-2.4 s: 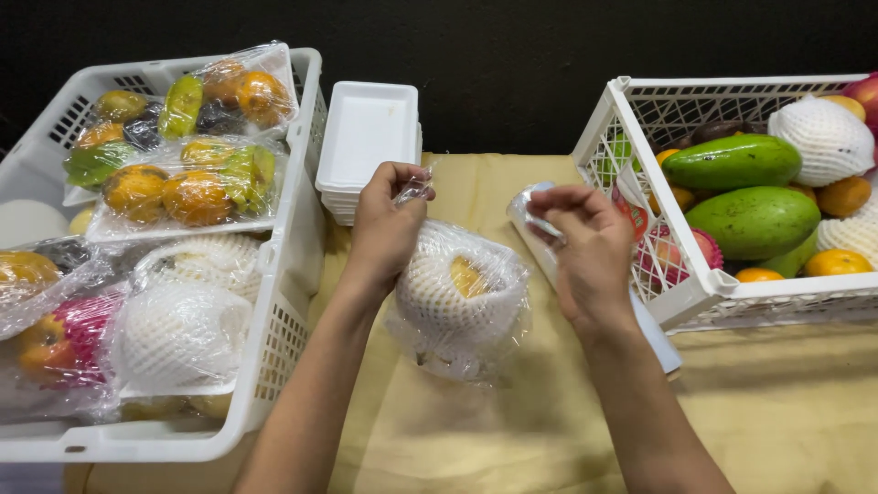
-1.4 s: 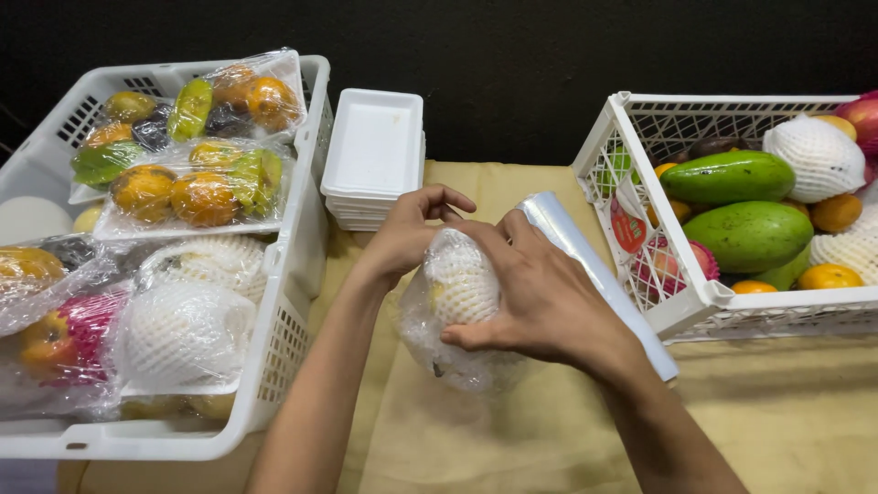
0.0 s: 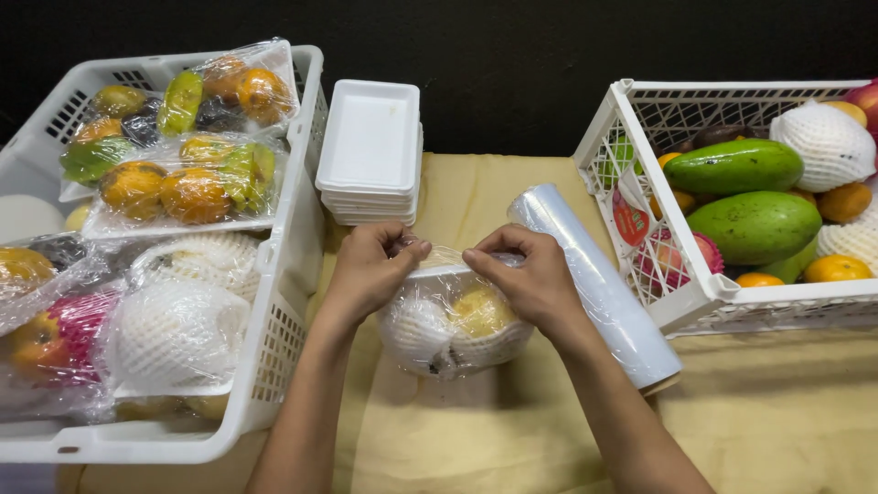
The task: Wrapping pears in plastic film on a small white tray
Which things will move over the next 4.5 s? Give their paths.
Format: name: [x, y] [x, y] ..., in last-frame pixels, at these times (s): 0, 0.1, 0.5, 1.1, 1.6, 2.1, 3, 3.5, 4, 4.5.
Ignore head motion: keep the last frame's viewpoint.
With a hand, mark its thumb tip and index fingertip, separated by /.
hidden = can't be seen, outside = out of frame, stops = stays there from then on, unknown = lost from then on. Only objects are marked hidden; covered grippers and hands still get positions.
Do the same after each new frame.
film-wrapped tray of netted pears: [456, 318] [454, 319] [453, 320] [448, 318] [449, 316] [471, 256] [452, 325] [457, 328] stops
left hand: [423, 245]/[419, 254] [422, 256]/[427, 248] [400, 264]/[427, 266] [408, 256]/[423, 267] [360, 238]/[423, 288] [392, 304]/[419, 243] [428, 358]/[424, 287] [453, 300]/[443, 286] [455, 274]/[446, 279] [442, 297]/[430, 295]
right hand: [467, 258]/[470, 253] [479, 255]/[474, 241] [497, 257]/[466, 255] [427, 290]/[427, 271] [401, 369]/[417, 267] [490, 216]/[499, 196] [498, 283]/[496, 285] [512, 262]/[506, 273] [485, 272]/[489, 279] [483, 260]/[485, 273]

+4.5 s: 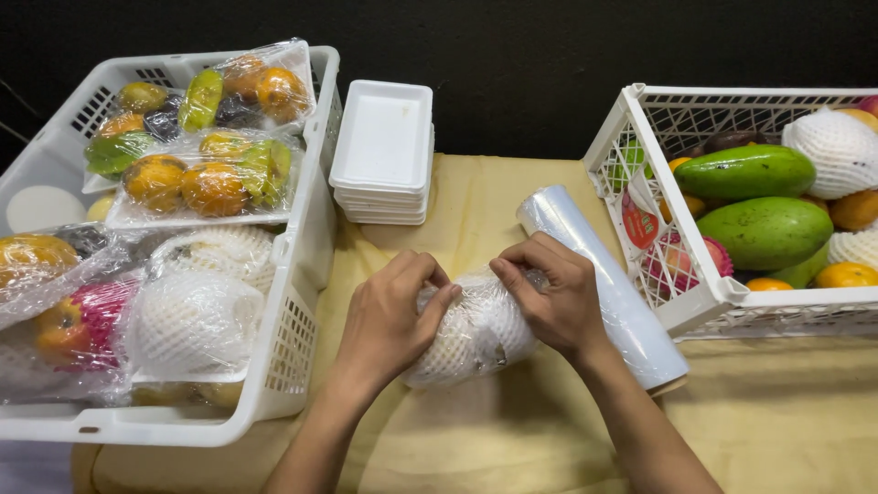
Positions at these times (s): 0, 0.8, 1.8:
left hand: [453, 293]/[441, 291] [458, 292]/[465, 289] [436, 279]/[443, 250]
right hand: [494, 257]/[496, 270] [512, 275]/[474, 255] [453, 380]/[455, 272]

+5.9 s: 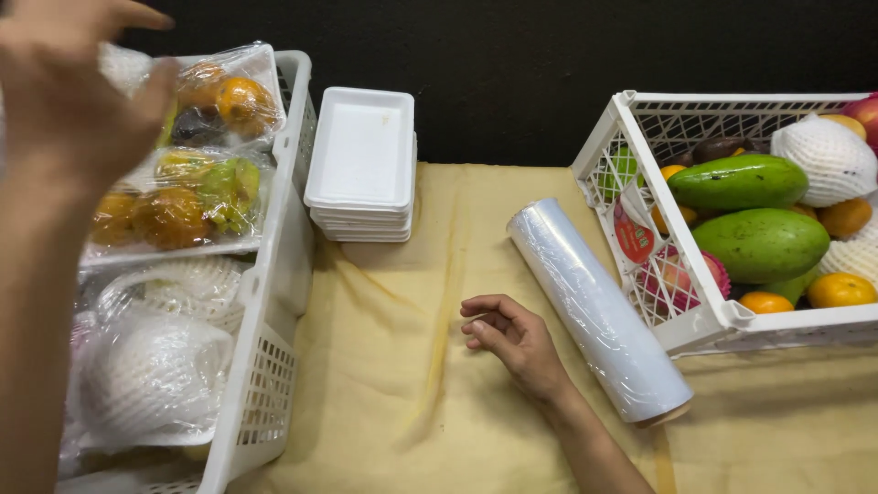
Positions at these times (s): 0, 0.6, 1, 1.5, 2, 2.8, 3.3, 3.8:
small white foam tray: [361, 148] [369, 144] [368, 153] [385, 154] [442, 325] [445, 323] stops
left hand: [223, 82]/[216, 48] [342, 206]/[348, 192] [363, 212]/[359, 202] [421, 258]/[429, 253] [356, 286]/[361, 268] [391, 286]/[387, 255] [394, 284]/[392, 256] [396, 288]/[395, 260]
right hand: [474, 326]/[465, 308] [465, 304]/[462, 279] [417, 231]/[417, 216] [485, 206]/[477, 205] [509, 277]/[502, 285] [513, 301]/[511, 255] [512, 304]/[507, 259] [521, 313]/[509, 261]

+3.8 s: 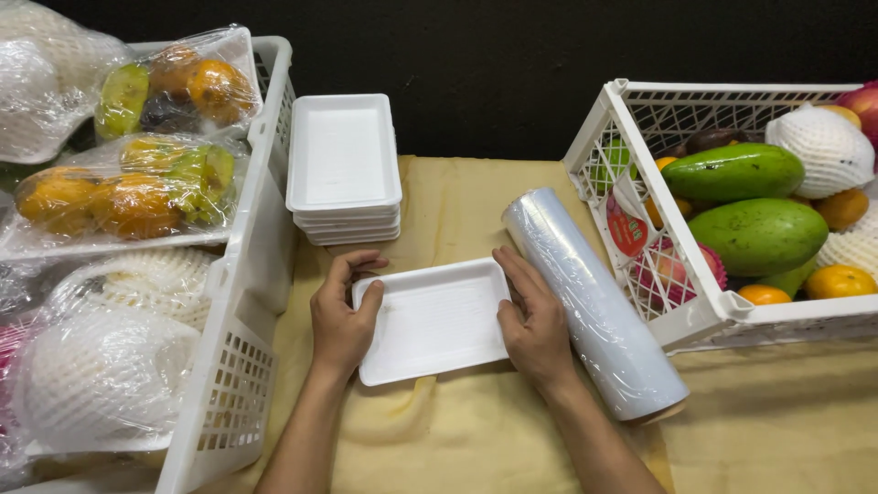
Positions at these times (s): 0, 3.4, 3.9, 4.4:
small white foam tray: [434, 320] [445, 337] stops
bare yellow pear: hidden hidden [493, 281] [403, 318]
left hand: [376, 282]/[375, 252] [392, 294]/[400, 280] [396, 294]/[402, 280] [370, 278]/[399, 273]

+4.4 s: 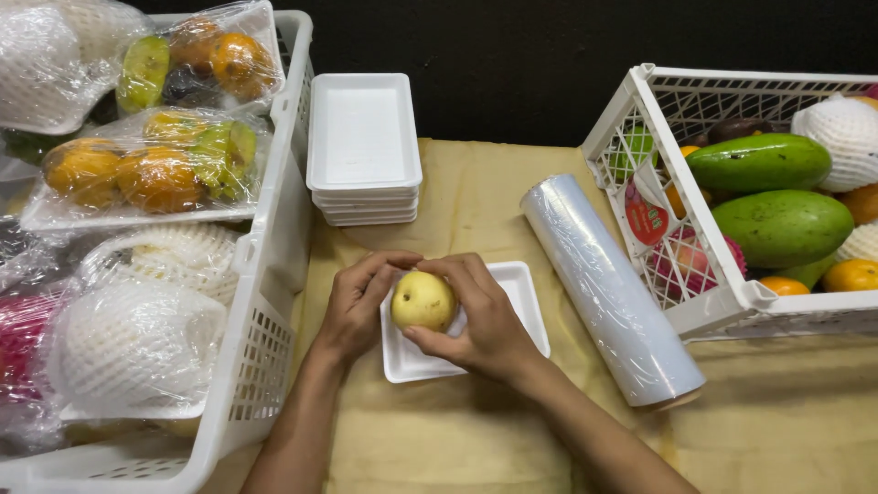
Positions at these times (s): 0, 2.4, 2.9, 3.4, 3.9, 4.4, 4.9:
pear in white foam net: [860, 243] hidden hidden [793, 235] [509, 284] [496, 290] [505, 297]
left hand: [390, 263]/[419, 259] [430, 337]/[440, 260] [433, 333]/[442, 258] [447, 350]/[447, 272] [455, 358]/[450, 269] [453, 353]/[450, 268] [452, 358]/[447, 262]

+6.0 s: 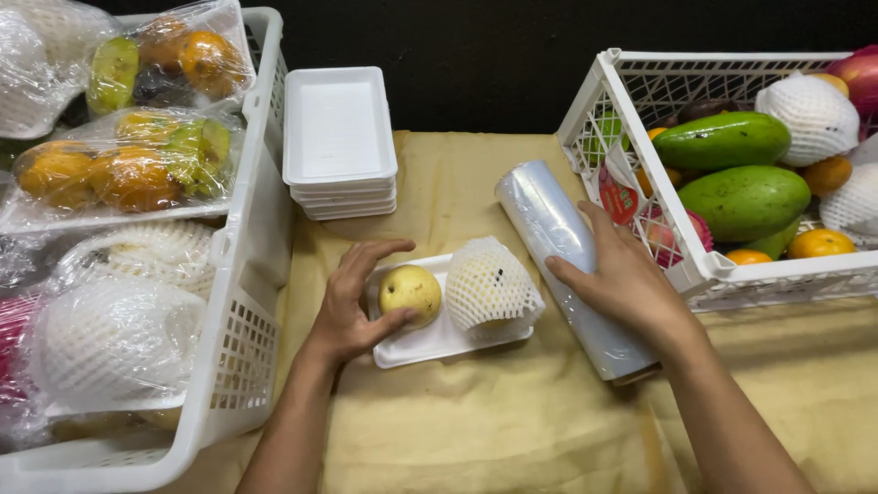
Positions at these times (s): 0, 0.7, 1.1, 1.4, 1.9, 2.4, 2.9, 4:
roll of plastic film: [576, 270] [593, 263] [619, 253] [636, 258] [649, 273] [676, 275] [686, 260] [620, 310]
left hand: [419, 315]/[408, 245] [570, 194]/[537, 180] [577, 177]/[565, 178] [605, 194]/[587, 192] [573, 189]/[561, 181] [574, 382]/[569, 326] [564, 368]/[545, 376] [533, 360]/[527, 345]
right hand: [549, 261]/[584, 202] [574, 274]/[614, 172] [566, 279]/[700, 167] [598, 274]/[686, 176] [626, 294]/[678, 215] [691, 305]/[693, 198] [666, 276]/[717, 179] [614, 297]/[657, 196]

